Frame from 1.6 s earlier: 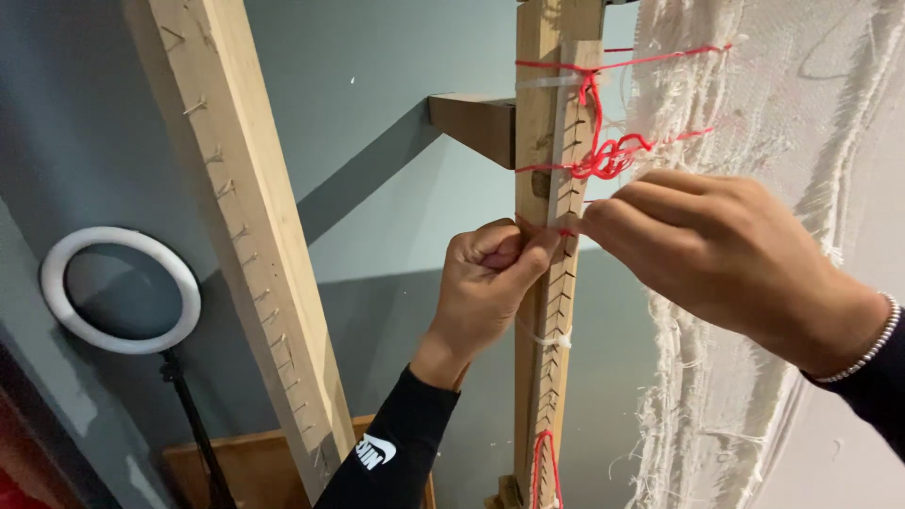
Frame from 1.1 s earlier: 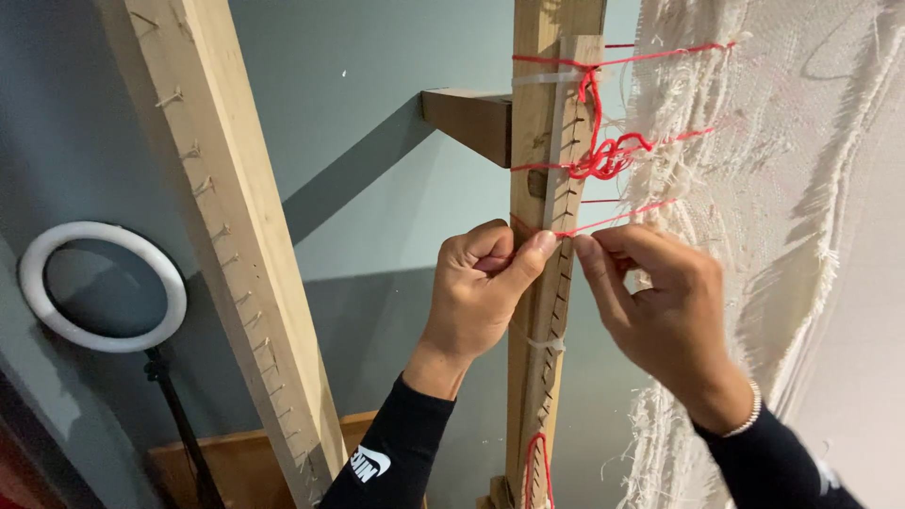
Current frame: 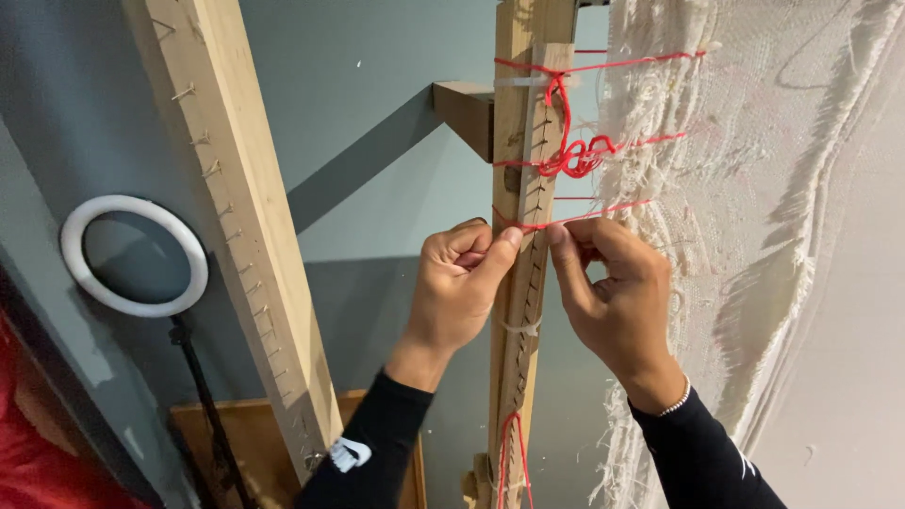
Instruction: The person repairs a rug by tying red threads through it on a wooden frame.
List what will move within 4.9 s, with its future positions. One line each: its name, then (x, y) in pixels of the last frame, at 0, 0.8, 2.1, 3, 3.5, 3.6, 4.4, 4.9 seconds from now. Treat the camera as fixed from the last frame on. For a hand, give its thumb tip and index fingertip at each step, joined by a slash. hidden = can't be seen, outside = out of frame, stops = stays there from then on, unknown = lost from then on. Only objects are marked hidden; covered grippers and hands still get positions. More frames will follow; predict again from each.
red thread: (534, 228) (551, 230) (599, 224) (567, 234) (560, 239) (558, 238) (548, 238) (549, 235)
left hand: (514, 238)/(465, 276) (539, 249)/(527, 296) (594, 198)/(578, 229) (557, 231)/(492, 240) (545, 238)/(498, 258) (544, 239)/(517, 259) (529, 234)/(469, 251) (526, 235)/(469, 253)
right hand: (554, 230)/(560, 238) (565, 235)/(560, 239) (584, 237)/(572, 243) (576, 239)/(572, 247) (571, 243)/(567, 249) (572, 244)/(568, 250) (568, 254)/(566, 254) (587, 227)/(588, 216)

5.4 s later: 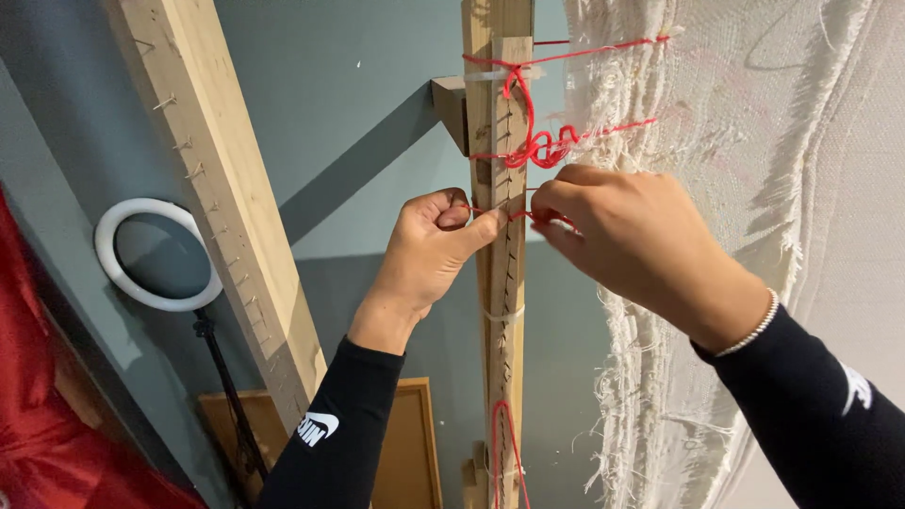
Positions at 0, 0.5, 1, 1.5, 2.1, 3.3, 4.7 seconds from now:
red thread: (518, 216) (509, 219) (513, 223) (504, 219) (490, 214) (498, 206) (505, 205)
left hand: (499, 216)/(449, 235) (499, 216)/(452, 237) (497, 218)/(461, 235) (474, 207)/(474, 238) (468, 214)/(471, 224) (471, 205)/(471, 213) (475, 191)/(469, 193)
right hand: (546, 226)/(548, 214) (524, 266)/(506, 236) (504, 265)/(498, 240) (492, 254)/(490, 234) (485, 249)/(478, 225) (472, 243)/(470, 220) (481, 263)/(480, 249)

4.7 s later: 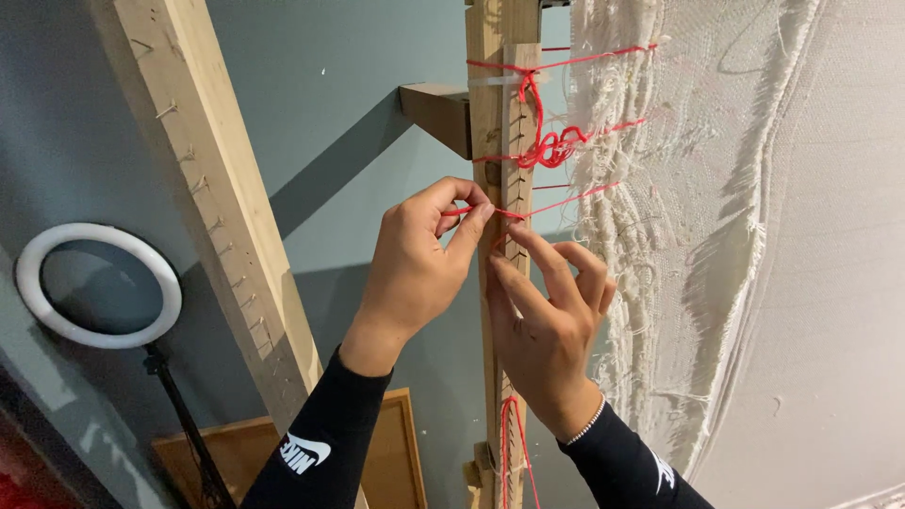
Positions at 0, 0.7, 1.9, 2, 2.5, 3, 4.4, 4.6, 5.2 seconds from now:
left hand: (490, 204)/(480, 206) (490, 202)/(481, 201) (479, 208)/(472, 203) (467, 215)/(461, 215) (468, 182)/(466, 187) (460, 188)/(457, 194) (507, 212)/(452, 234) stops
right hand: (492, 276)/(493, 262) (495, 276)/(499, 260) (504, 269)/(507, 254) (502, 270)/(506, 252) (501, 271)/(505, 251) (501, 270)/(506, 251) (508, 270)/(508, 254) (552, 259)/(555, 258) (580, 229)/(588, 233)

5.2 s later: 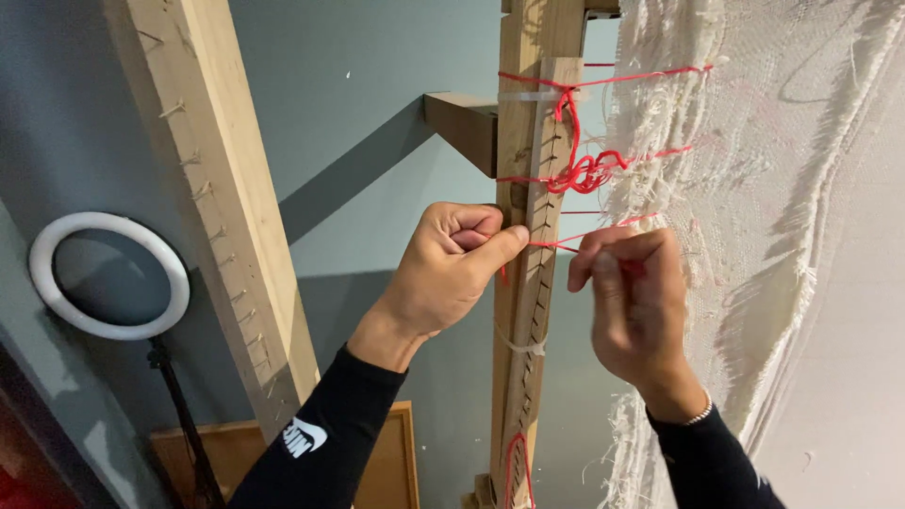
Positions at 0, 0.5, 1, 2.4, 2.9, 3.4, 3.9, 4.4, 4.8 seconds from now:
red thread: (549, 245) (540, 253) (544, 248) (529, 233) (513, 243) (497, 240) (496, 247) (493, 260) (484, 262)
left hand: (521, 230)/(455, 254) (506, 244)/(440, 271) (510, 240)/(453, 270) (495, 248)/(502, 255) (501, 244)/(509, 250) (503, 248)/(506, 246) (499, 247)/(510, 254) (484, 260)/(510, 254) (512, 268)/(519, 245)
right hand: (602, 255)/(611, 260) (575, 293)/(584, 294) (562, 311)/(569, 317) (483, 286)/(485, 277) (533, 254)/(527, 233) (524, 248)/(515, 236) (525, 262)/(502, 247) (518, 254)/(527, 240) (528, 249)/(529, 236)

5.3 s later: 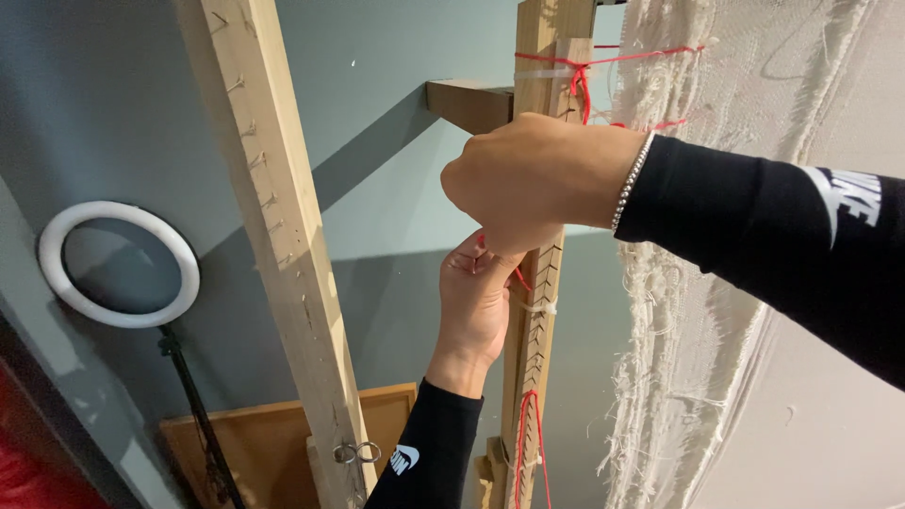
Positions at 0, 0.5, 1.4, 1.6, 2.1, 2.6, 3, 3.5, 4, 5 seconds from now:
red thread: (484, 242) (513, 265) (520, 214) (519, 220) (519, 225) (526, 221) (548, 208) (560, 204) stops
right hand: (521, 232)/(533, 205) (515, 218)/(531, 203) (532, 213)/(541, 216) (535, 216)/(545, 208) (542, 219)/(540, 217) (532, 203)/(542, 204) (587, 158)/(579, 158) (617, 170)/(608, 155) (610, 164)/(601, 152) (593, 232)/(598, 217)

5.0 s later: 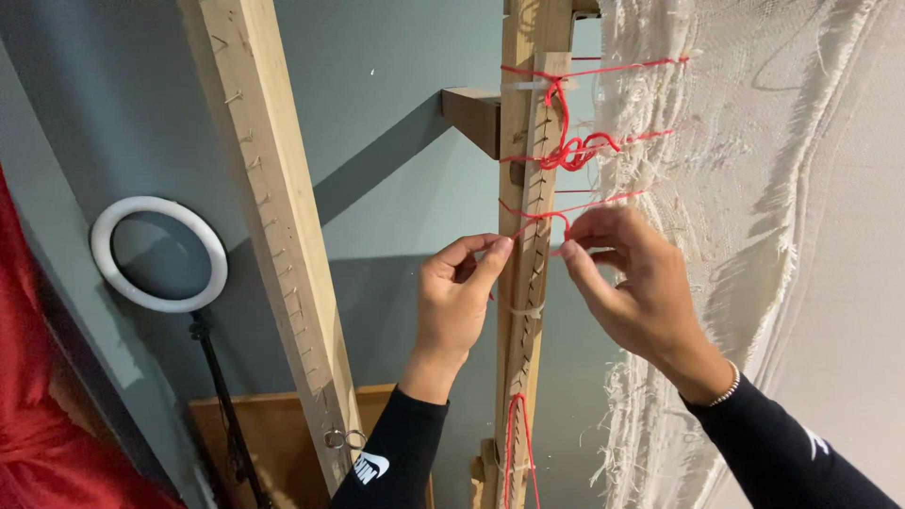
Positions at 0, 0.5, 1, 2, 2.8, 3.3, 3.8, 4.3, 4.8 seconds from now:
red thread: (539, 218) (543, 223) (540, 221) (543, 222) (537, 228) (532, 226) (527, 221) stops
left hand: (503, 246)/(509, 248) (513, 239)/(506, 262) (518, 232)/(466, 278) (520, 229)/(457, 278) (518, 226)/(459, 276) (485, 235)/(489, 263) (491, 275)/(508, 281) (488, 295)/(500, 290) (501, 248)/(508, 258)
right hand: (569, 247)/(575, 232) (589, 221)/(563, 209) (564, 215)/(566, 205) (574, 244)/(570, 216) (539, 271)/(533, 259) (520, 275)/(517, 253) (515, 270)/(508, 260) (508, 273)/(496, 280) (518, 276)/(501, 280)

